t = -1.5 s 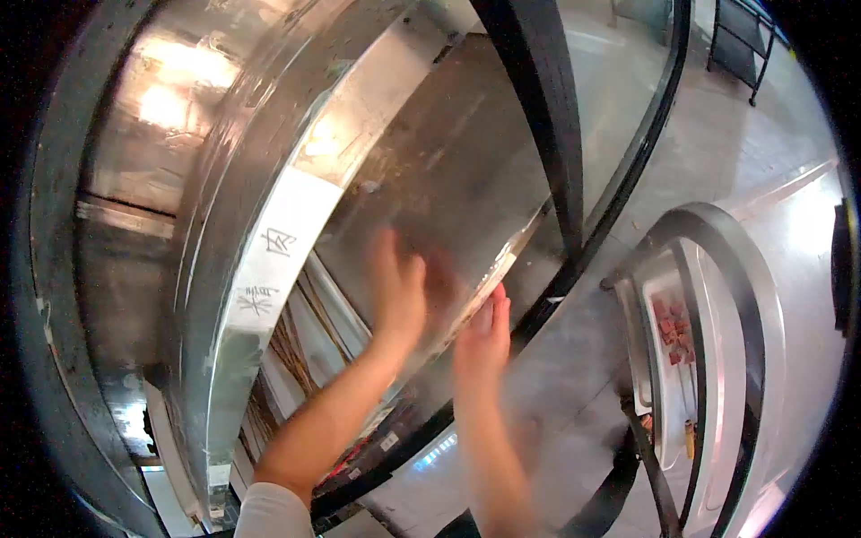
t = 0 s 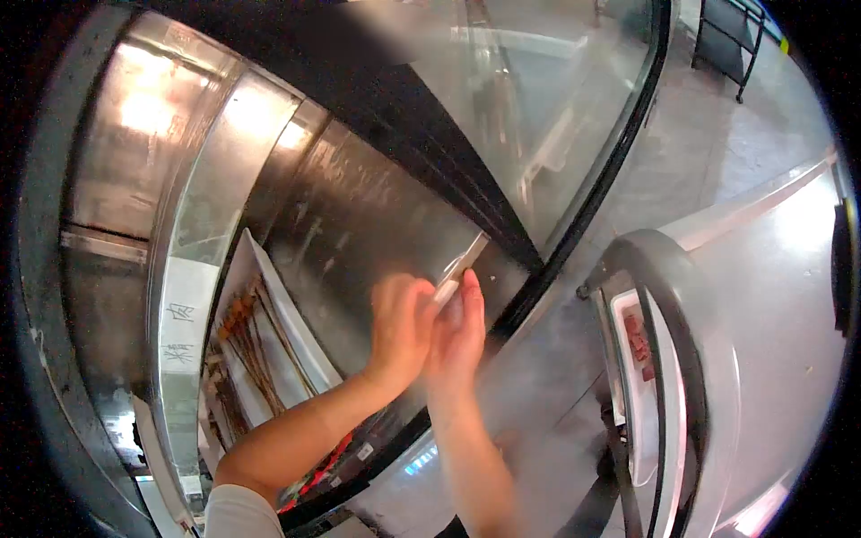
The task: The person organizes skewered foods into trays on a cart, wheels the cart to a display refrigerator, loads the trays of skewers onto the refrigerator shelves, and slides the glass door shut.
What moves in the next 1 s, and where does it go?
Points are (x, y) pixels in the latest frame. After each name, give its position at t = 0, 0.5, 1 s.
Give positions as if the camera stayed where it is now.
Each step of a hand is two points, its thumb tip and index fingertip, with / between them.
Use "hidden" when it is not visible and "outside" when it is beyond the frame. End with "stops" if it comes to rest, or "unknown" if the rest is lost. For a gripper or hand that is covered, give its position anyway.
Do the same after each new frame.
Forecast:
small whitish ice pieces: (453, 311) (453, 311) (474, 306)
left hand: (430, 304)/(430, 284) (427, 318)/(416, 307) (454, 178)/(456, 152)
right hand: (481, 294)/(466, 273) (480, 298)/(466, 276) (505, 302)/(487, 285)

